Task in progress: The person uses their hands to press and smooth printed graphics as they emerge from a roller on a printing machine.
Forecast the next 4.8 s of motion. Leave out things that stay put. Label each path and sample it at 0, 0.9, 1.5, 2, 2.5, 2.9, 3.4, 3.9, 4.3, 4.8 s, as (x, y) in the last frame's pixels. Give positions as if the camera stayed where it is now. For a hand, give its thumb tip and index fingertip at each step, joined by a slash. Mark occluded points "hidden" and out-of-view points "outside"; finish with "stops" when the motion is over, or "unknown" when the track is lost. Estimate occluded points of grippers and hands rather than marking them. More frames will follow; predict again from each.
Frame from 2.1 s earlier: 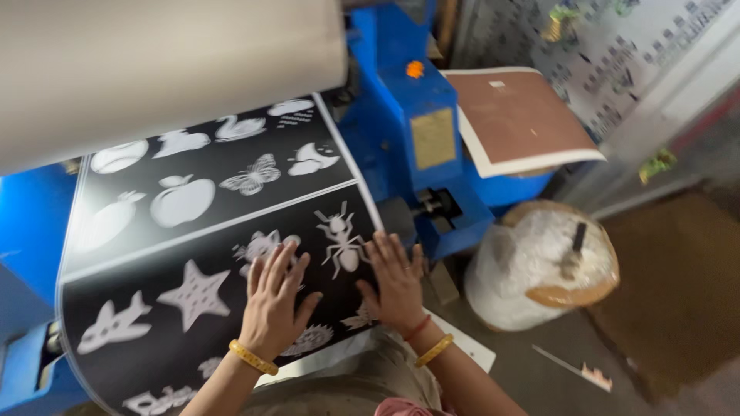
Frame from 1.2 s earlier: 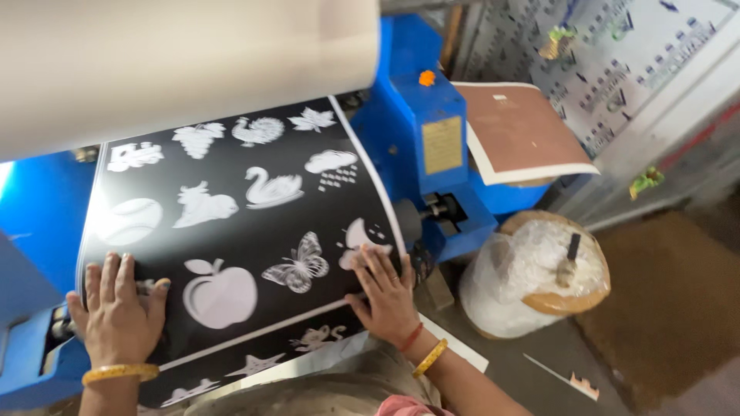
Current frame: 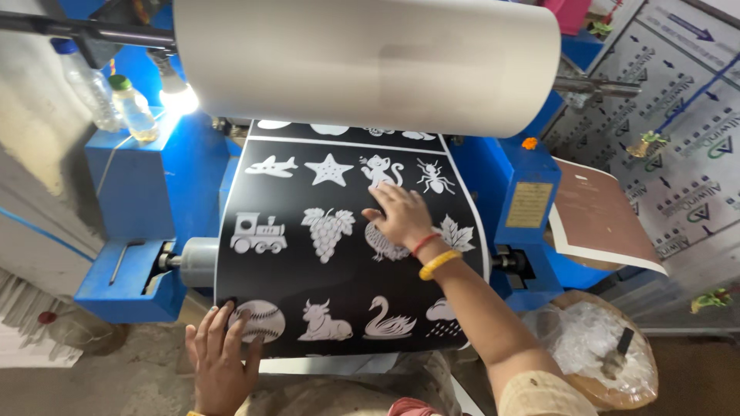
black printed sheet with white pictures: (347, 237) (338, 238) (341, 240) (349, 236) (347, 232) (342, 235) (332, 242) (335, 241) (345, 241) (348, 243)
left hand: (258, 339)/(244, 312) (431, 308)/(439, 266) (280, 226)/(262, 197) (258, 306)/(237, 269) (248, 352)/(231, 320) (281, 322)/(268, 289) (399, 305)/(402, 265) (347, 240)/(337, 202) (269, 267)/(246, 228) (267, 348)/(243, 311)
right hand: (363, 213)/(372, 187) (427, 320)/(446, 286) (418, 324)/(436, 289) (345, 318)/(343, 278) (325, 246)/(327, 209) (416, 245)/(427, 215) (409, 322)/(428, 283) (416, 361)/(427, 324) (406, 289)/(417, 252) (334, 196)/(342, 175)

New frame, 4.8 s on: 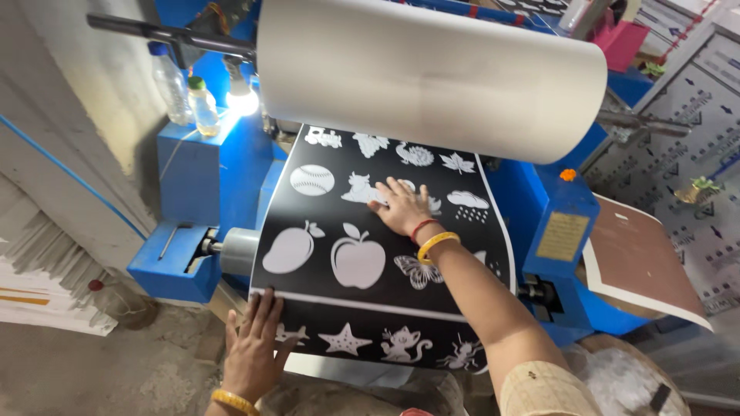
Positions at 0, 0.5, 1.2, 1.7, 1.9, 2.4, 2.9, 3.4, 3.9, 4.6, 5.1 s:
left hand: (293, 338)/(275, 299) (314, 323)/(306, 287) (433, 245)/(423, 212) (303, 229)/(283, 202) (287, 262)/(270, 231) (280, 321)/(261, 291) (308, 317)/(294, 281) (443, 303)/(448, 263) (357, 207)/(345, 188) (288, 346)/(272, 309) (290, 354)/(274, 316)
right hand: (370, 202)/(379, 183) (451, 229)/(463, 208) (448, 327)/(468, 294) (457, 342)/(472, 310) (423, 296)/(435, 261) (309, 256)/(308, 216) (444, 217)/(456, 202) (446, 317)/(461, 292) (450, 349)/(464, 323) (339, 300)/(342, 257) (360, 216)/(366, 196)

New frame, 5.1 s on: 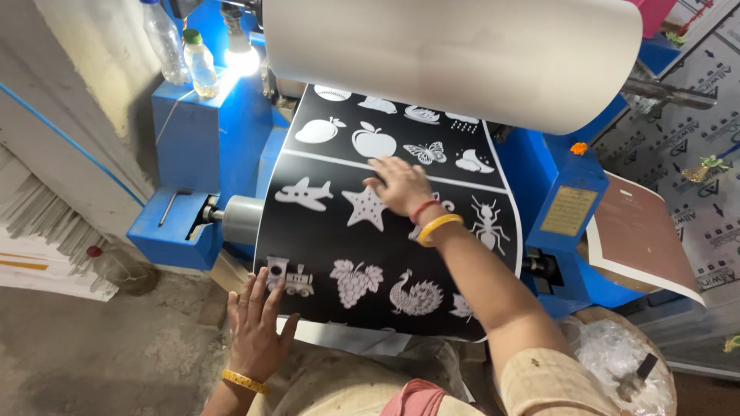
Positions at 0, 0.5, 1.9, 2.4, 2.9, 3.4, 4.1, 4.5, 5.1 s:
left hand: (295, 315)/(279, 279) (372, 272)/(371, 231) (286, 283)/(272, 248) (288, 300)/(269, 265) (351, 272)/(341, 231) (439, 232)/(432, 190) (303, 262)/(273, 219) (288, 301)/(266, 267) (300, 303)/(281, 266)
right hand: (366, 181)/(372, 160) (448, 245)/(464, 218) (351, 278)/(352, 237) (378, 175)/(387, 158) (449, 243)/(465, 214) (443, 310)/(458, 276) (420, 286)/(432, 249) (307, 265)/(299, 219) (424, 179)/(439, 163)

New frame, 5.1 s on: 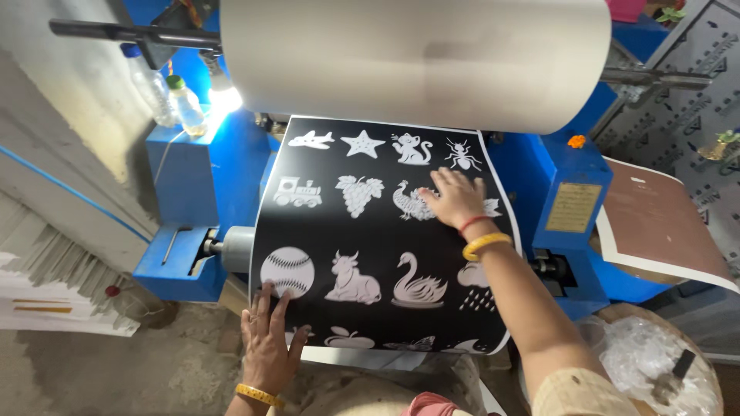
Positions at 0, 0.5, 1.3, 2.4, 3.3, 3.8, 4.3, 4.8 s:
black printed sheet with white pictures: (382, 233) (375, 231) (377, 236) (389, 233) (367, 230) (375, 235) (379, 232) (384, 232)
left hand: (305, 329)/(283, 293) (413, 292)/(410, 249) (317, 196)/(302, 177) (284, 306)/(266, 278) (481, 259)/(480, 213) (323, 187)/(304, 169) (273, 279)/(256, 249) (281, 316)/(261, 293)
right hand: (420, 189)/(435, 171) (473, 280)/(495, 252) (460, 320)/(476, 288) (434, 189)/(442, 173) (451, 340)/(464, 308) (454, 334)/(468, 302) (386, 291)/(390, 252) (361, 250)/(363, 214)

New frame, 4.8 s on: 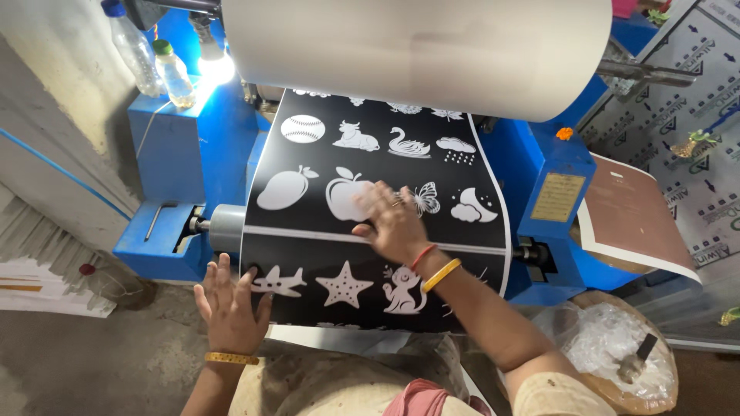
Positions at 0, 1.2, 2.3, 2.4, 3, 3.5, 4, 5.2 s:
black printed sheet with white pictures: (376, 214) (362, 211) (373, 211) (376, 213) (371, 216) (362, 210) (359, 204) (373, 211)
left hand: (269, 294)/(251, 271) (430, 275)/(440, 240) (281, 315)/(263, 280) (274, 320)/(255, 284) (294, 313)/(283, 280) (380, 293)/(386, 260) (402, 212)/(397, 183) (277, 312)/(267, 289)
right hand: (352, 231)/(355, 196) (462, 302)/(486, 272) (316, 274)/(304, 232) (313, 252)/(305, 213) (445, 202)/(452, 179) (465, 290)/(493, 263) (465, 316)/(494, 288) (310, 288)/(296, 253)

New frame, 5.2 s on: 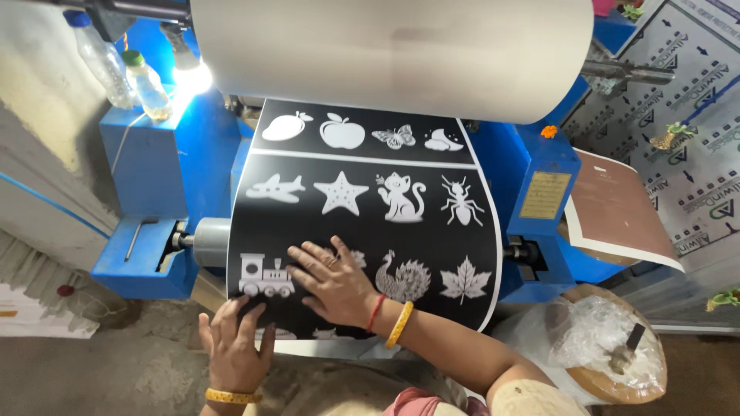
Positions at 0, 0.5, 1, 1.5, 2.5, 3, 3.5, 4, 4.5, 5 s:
black printed sheet with white pictures: (364, 222) (360, 227) (356, 226) (347, 217) (363, 219) (367, 229) (357, 225) (349, 233) (349, 218) (360, 225)
left hand: (271, 328)/(260, 305) (289, 327)/(281, 303) (334, 294)/(332, 270) (443, 282)/(452, 250) (284, 347)/(268, 308) (293, 361)/(279, 328) (318, 341)/(312, 309) (399, 336)/(407, 309) (406, 258)/(405, 221) (281, 262)/(255, 227)
right hand: (304, 302)/(289, 268) (378, 213)/(386, 187) (441, 275)/(460, 244) (435, 327)/(451, 293) (336, 325)/(320, 295) (324, 259)/(319, 220) (441, 216)/(451, 193) (446, 309)/(467, 278) (443, 322)/(464, 289) (430, 303)/(444, 268)

